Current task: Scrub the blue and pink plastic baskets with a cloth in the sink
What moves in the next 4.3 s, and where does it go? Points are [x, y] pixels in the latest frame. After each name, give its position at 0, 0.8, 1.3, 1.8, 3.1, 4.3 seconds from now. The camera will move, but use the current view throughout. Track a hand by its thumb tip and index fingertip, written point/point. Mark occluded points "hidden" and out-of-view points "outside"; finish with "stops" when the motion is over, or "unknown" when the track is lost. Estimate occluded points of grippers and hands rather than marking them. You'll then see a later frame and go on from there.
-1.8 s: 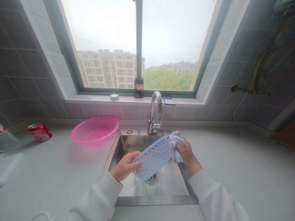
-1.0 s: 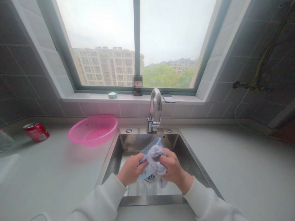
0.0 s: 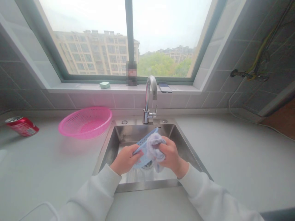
blue plastic basket: [145, 149] [145, 144] [138, 128] [137, 130] [141, 140] [140, 141]
pale lavender cloth: [156, 149] [173, 135] [165, 143] [157, 154] [156, 151] [159, 147]
left hand: [142, 152]/[139, 158] [130, 150]/[126, 154] [120, 145]/[129, 145] [152, 166]/[156, 146] [150, 155]/[152, 151] [142, 154]/[143, 147]
right hand: [153, 151]/[153, 149] [168, 130]/[169, 127] [162, 132]/[155, 135] [150, 141]/[141, 141] [157, 149]/[156, 144] [158, 147]/[155, 144]

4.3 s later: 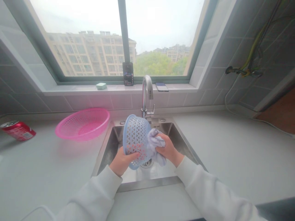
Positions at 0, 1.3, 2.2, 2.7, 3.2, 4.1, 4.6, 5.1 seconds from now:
blue plastic basket: [137, 141] [140, 145] [143, 143] hidden hidden [141, 146] [158, 136] [188, 123]
pale lavender cloth: [156, 146] [159, 139] [161, 140] [162, 139] [169, 133] [170, 142] [189, 132] [214, 126]
left hand: [140, 153]/[141, 147] [140, 157]/[142, 150] [146, 165]/[150, 164] unknown
right hand: [156, 145]/[153, 143] [158, 139]/[158, 137] [160, 142]/[158, 140] [161, 140]/[159, 139] [168, 131]/[167, 128] [165, 135]/[166, 131] [187, 126]/[188, 123] [217, 121]/[221, 117]

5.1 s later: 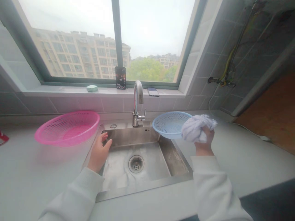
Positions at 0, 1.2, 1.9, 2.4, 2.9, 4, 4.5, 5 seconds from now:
blue plastic basket: [173, 125] [156, 131] [82, 133] [66, 129] stops
pink plastic basket: [68, 128] [68, 128] outside [66, 110] [124, 139] [142, 143] stops
pale lavender cloth: [197, 128] [182, 140] [109, 130] hidden hidden [140, 154] [149, 149] [147, 152]
left hand: [111, 139]/[108, 133] [75, 132]/[85, 136] [39, 139]/[45, 138] [54, 137]/[56, 142] [101, 140]/[102, 142] [133, 164]/[138, 141] [137, 166]/[135, 138] [136, 164]/[135, 136]
right hand: [200, 124]/[203, 120] [177, 138]/[181, 132] [111, 124]/[115, 122] unknown

